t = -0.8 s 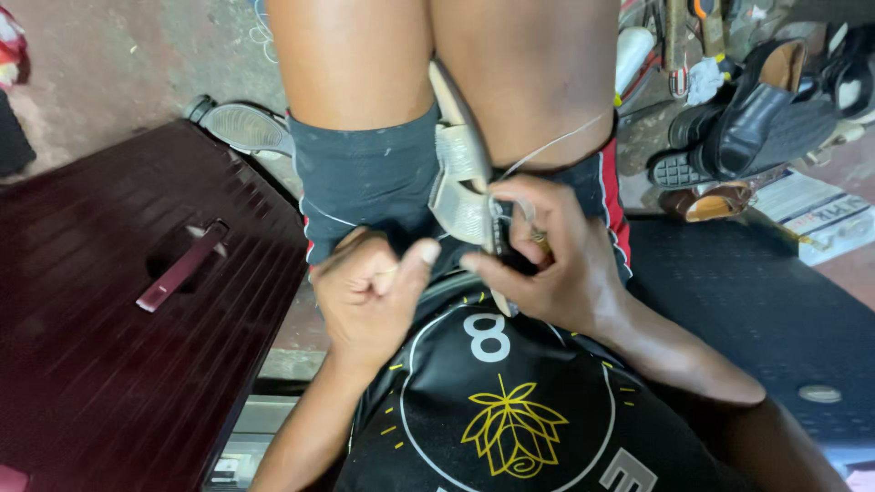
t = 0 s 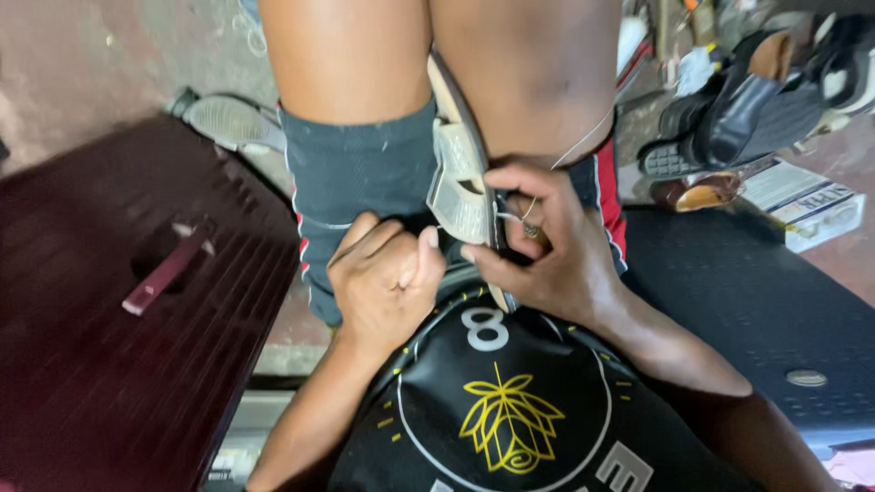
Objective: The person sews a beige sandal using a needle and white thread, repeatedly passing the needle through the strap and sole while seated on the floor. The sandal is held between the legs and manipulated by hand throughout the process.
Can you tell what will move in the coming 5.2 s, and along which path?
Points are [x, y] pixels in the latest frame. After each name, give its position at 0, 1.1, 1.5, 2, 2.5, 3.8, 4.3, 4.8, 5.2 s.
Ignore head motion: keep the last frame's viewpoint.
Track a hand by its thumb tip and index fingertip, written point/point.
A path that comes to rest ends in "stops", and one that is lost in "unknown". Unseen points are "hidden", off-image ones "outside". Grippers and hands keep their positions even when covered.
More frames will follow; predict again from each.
beige sandal: [468, 182] [467, 193] [467, 193] [467, 193] [467, 193] [467, 193] [475, 197] [459, 155] outside
white thread: [511, 216] [509, 217] [500, 221] [497, 206] [555, 204] [536, 203] [536, 203] [564, 187] [549, 136]
sewing awl needle with dark handle: [520, 235] [538, 203] [572, 180] [623, 146] [749, 186] hidden hidden hidden hidden
left hand: [440, 227]/[408, 272] [442, 253]/[434, 237] [470, 234]/[420, 253] [482, 228]/[433, 254] [533, 299]/[470, 247] unknown
right hand: [466, 250]/[497, 171] [527, 229]/[553, 224] [597, 214]/[592, 234] [591, 158]/[593, 188] [720, 190]/[787, 144] unknown

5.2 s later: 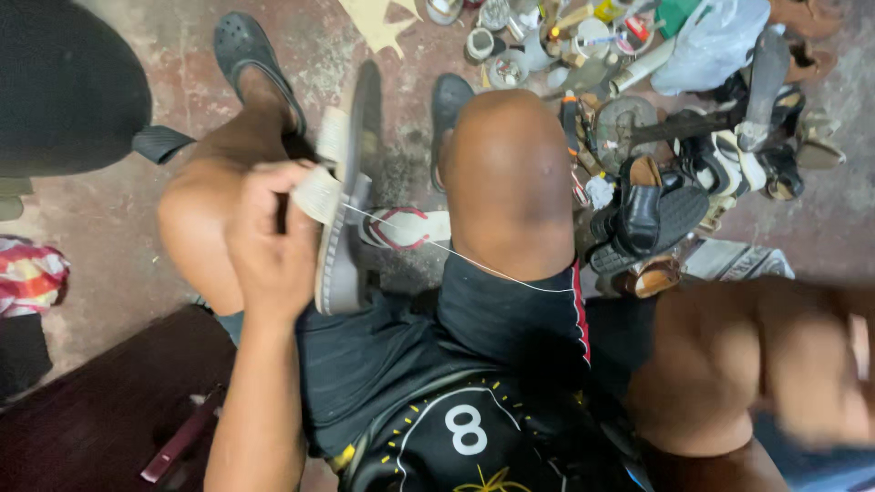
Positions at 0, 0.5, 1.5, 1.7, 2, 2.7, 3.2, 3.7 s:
beige sandal: [342, 191] [331, 161] [287, 159] [291, 154] [309, 164] [326, 154] [352, 145] [366, 140]
white thread: [444, 249] [346, 184] [310, 172] [315, 165] [316, 170] [318, 179] hidden hidden
left hand: [311, 193]/[308, 189] [321, 142]/[315, 147] [309, 127]/[297, 133] [325, 123]/[312, 130] [320, 120]/[305, 128] [272, 120]/[293, 100] [290, 116]/[304, 96] [311, 140]/[319, 117]
right hand: [851, 356]/[796, 384] [502, 139]/[494, 146] [546, 159]/[538, 172] [542, 182]/[536, 193] [529, 179]/[532, 191] [516, 158]/[515, 183] [519, 168]/[507, 177] [519, 187]/[508, 183]

